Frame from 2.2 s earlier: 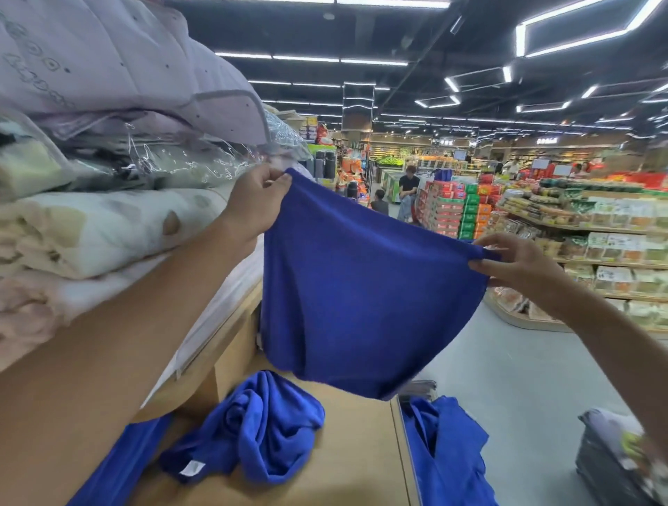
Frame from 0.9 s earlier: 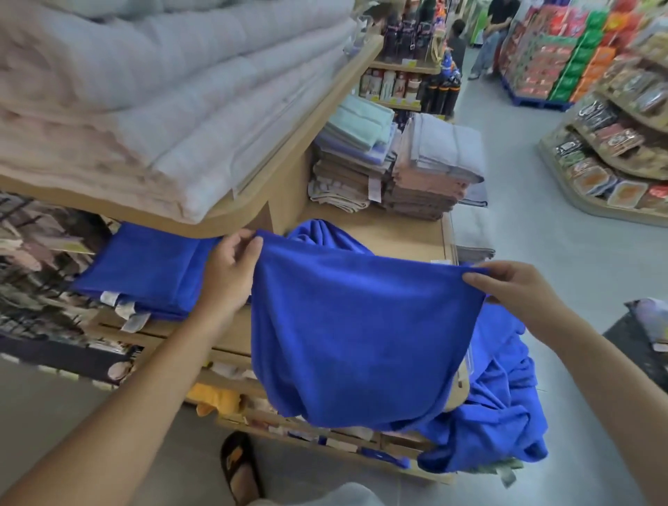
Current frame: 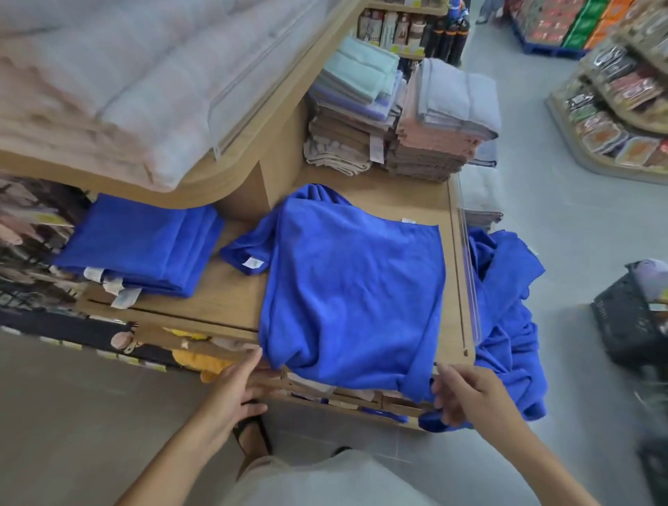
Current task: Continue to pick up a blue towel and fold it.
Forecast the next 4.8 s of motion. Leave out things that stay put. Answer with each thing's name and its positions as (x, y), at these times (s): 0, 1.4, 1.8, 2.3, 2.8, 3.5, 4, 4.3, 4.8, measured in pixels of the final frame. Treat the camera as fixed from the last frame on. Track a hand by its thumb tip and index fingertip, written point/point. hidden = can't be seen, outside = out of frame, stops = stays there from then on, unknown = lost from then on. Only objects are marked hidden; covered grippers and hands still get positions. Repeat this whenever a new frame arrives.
blue towel with white tag: (353, 294) (346, 296) (349, 299) (350, 299) (350, 298) (354, 302) (346, 292) (351, 304) (370, 301)
left hand: (263, 351)/(275, 360) (238, 361)/(244, 358) (239, 367)/(241, 354) (257, 359)/(255, 352) (257, 355)/(257, 351) (249, 346)/(252, 356) (290, 315)/(276, 283) (283, 231)/(277, 220) (322, 214)/(308, 206)
right hand: (443, 365)/(438, 394) (420, 387)/(406, 380) (443, 385)/(441, 377) (422, 393)/(443, 389) (434, 379)/(441, 402) (437, 309)/(438, 312) (387, 264)/(408, 245) (432, 242)/(422, 227) (428, 220)/(427, 211)

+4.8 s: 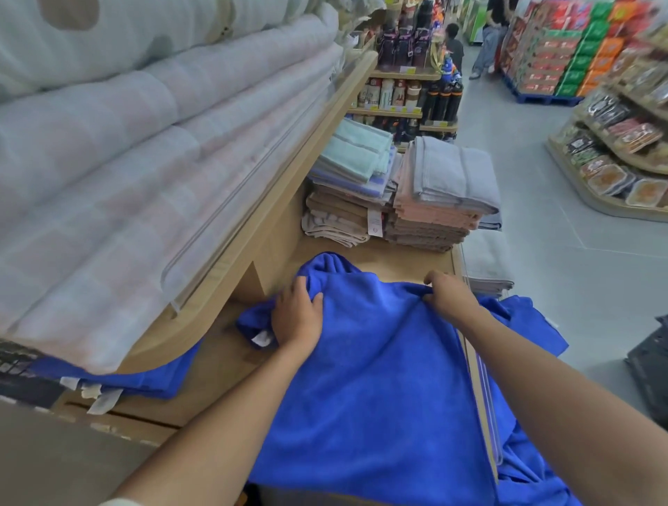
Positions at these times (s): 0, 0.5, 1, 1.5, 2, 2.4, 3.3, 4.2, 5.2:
blue towel with white tag: (374, 386) (374, 357) (373, 348) (367, 389) (368, 387) (354, 366) (335, 399) (317, 416) (338, 411)
left hand: (318, 295)/(304, 286) (318, 257)/(311, 267) (293, 237)/(300, 238) (250, 405)/(268, 399) (295, 334)/(294, 319) (248, 323)/(249, 321) (250, 348)/(251, 333) (243, 420)/(247, 418) (296, 399)/(290, 351)
right hand: (432, 296)/(430, 285) (446, 279)/(441, 282) (477, 272)/(474, 271) (467, 449)/(464, 440) (440, 344)/(444, 341) (475, 360)/(478, 365) (423, 373)/(419, 355) (402, 458)/(398, 455) (400, 418)/(443, 385)

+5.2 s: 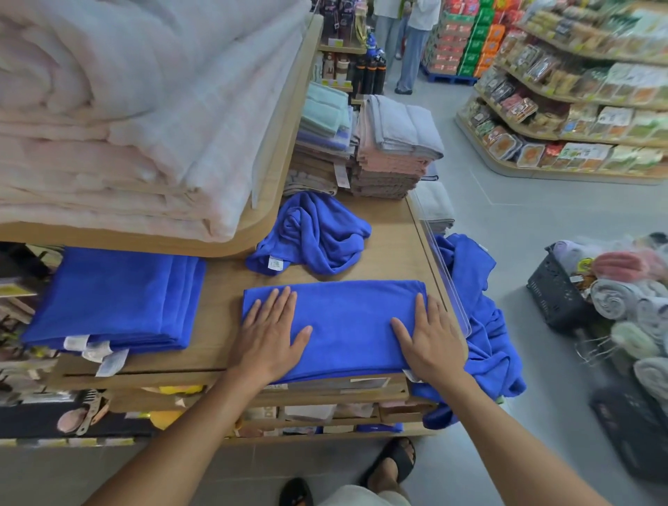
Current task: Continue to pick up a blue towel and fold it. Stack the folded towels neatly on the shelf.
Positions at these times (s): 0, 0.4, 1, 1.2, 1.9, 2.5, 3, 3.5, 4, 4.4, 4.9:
blue towel with white tag: (342, 329) (342, 327) (353, 322) (368, 313) (323, 330) (323, 326) (326, 327) (312, 305) (102, 271) (114, 270) (104, 297)
left hand: (306, 325)/(290, 289) (320, 324)/(306, 286) (343, 326)/(322, 291) (363, 323)/(344, 289) (267, 305)/(277, 293) (312, 312)/(297, 279) (309, 311)/(297, 278) (279, 305)/(285, 301) (36, 270)/(43, 263) (45, 302)/(22, 267) (263, 309)/(277, 285)
right hand: (396, 319)/(421, 294) (394, 318)/(427, 290) (409, 294)/(409, 296) (403, 267)/(404, 263) (281, 305)/(289, 306) (323, 317)/(337, 285) (342, 308)/(371, 289) (318, 288)/(320, 274) (144, 244)/(146, 239) (147, 247)/(154, 247) (321, 285)/(333, 261)

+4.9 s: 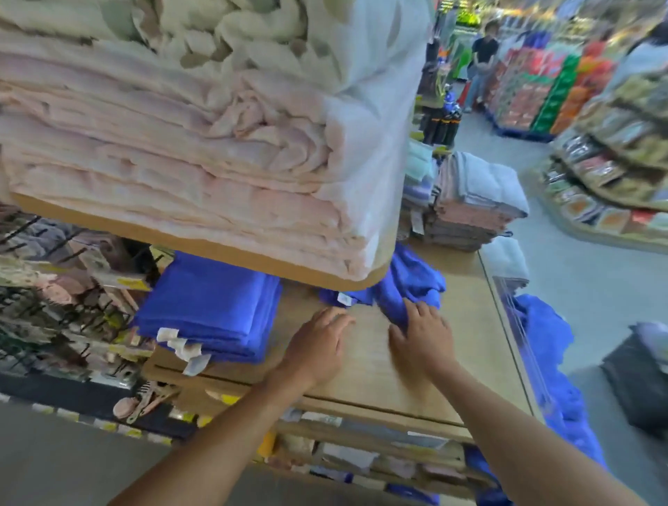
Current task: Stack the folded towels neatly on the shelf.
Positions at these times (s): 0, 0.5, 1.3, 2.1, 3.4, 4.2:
blue towel with white tag: (405, 284) (431, 327) (410, 300) (429, 344) (416, 344) (448, 372)
left hand: (338, 340)/(353, 319) (357, 327)/(358, 312) (363, 339)/(367, 342) (422, 289)/(427, 280) (415, 345)/(416, 346) (460, 278)/(478, 295)
right hand: (392, 327)/(406, 305) (483, 343)/(479, 352) (390, 379)/(400, 333) (437, 395)/(458, 409) (441, 389)/(457, 413) (471, 295)/(483, 304)

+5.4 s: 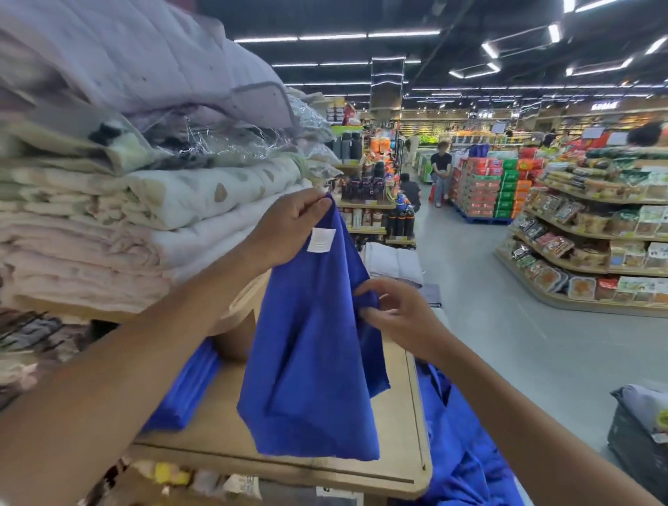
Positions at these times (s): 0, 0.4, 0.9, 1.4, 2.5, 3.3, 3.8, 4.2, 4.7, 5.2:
blue towel with white tag: (315, 344) (309, 310) (316, 286) (324, 289) (300, 316) (328, 406) (313, 486) (325, 415) (328, 414) (323, 409)
left hand: (324, 200)/(327, 219) (288, 163)/(289, 185) (303, 155)/(303, 179) (318, 157)/(317, 182) (255, 172)/(249, 201) (178, 310)/(192, 326) (160, 385)/(175, 392) (243, 337)/(234, 356) (260, 366)/(262, 363) (252, 457)/(249, 484)
right hand: (363, 310)/(351, 297) (404, 328)/(406, 318) (371, 339)/(369, 336) (309, 352)/(325, 346) (393, 331)/(391, 318) (448, 351)/(443, 336) (438, 421)/(434, 418) (402, 359)/(400, 361) (366, 367)/(377, 348) (334, 425)/(343, 400)

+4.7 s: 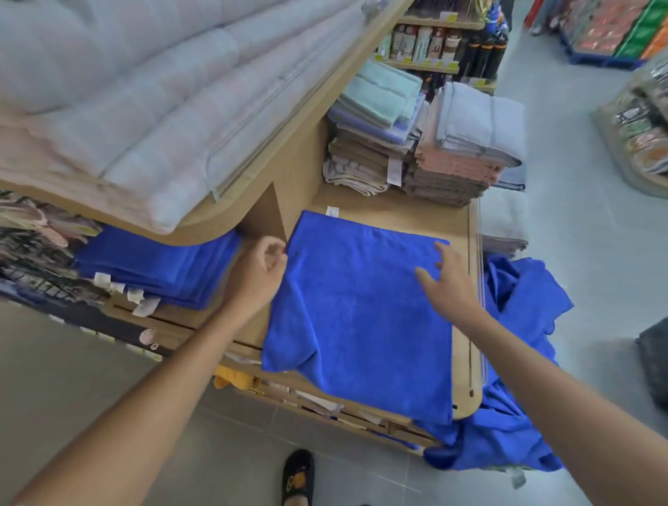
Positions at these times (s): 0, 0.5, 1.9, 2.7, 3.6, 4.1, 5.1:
blue towel with white tag: (363, 313) (358, 305) (358, 321) (361, 320) (357, 301) (351, 332) (349, 332)
left hand: (283, 255)/(285, 251) (274, 356)/(273, 376) (343, 257)/(336, 230) (313, 215)/(318, 218) (300, 206)/(299, 209) (263, 350)/(263, 338) (319, 316)/(310, 275)
right hand: (419, 269)/(435, 246) (369, 331)/(382, 302) (388, 262)/(415, 242) (443, 246)/(436, 242) (481, 251)/(471, 247) (439, 406)/(434, 400) (383, 332)/(422, 306)

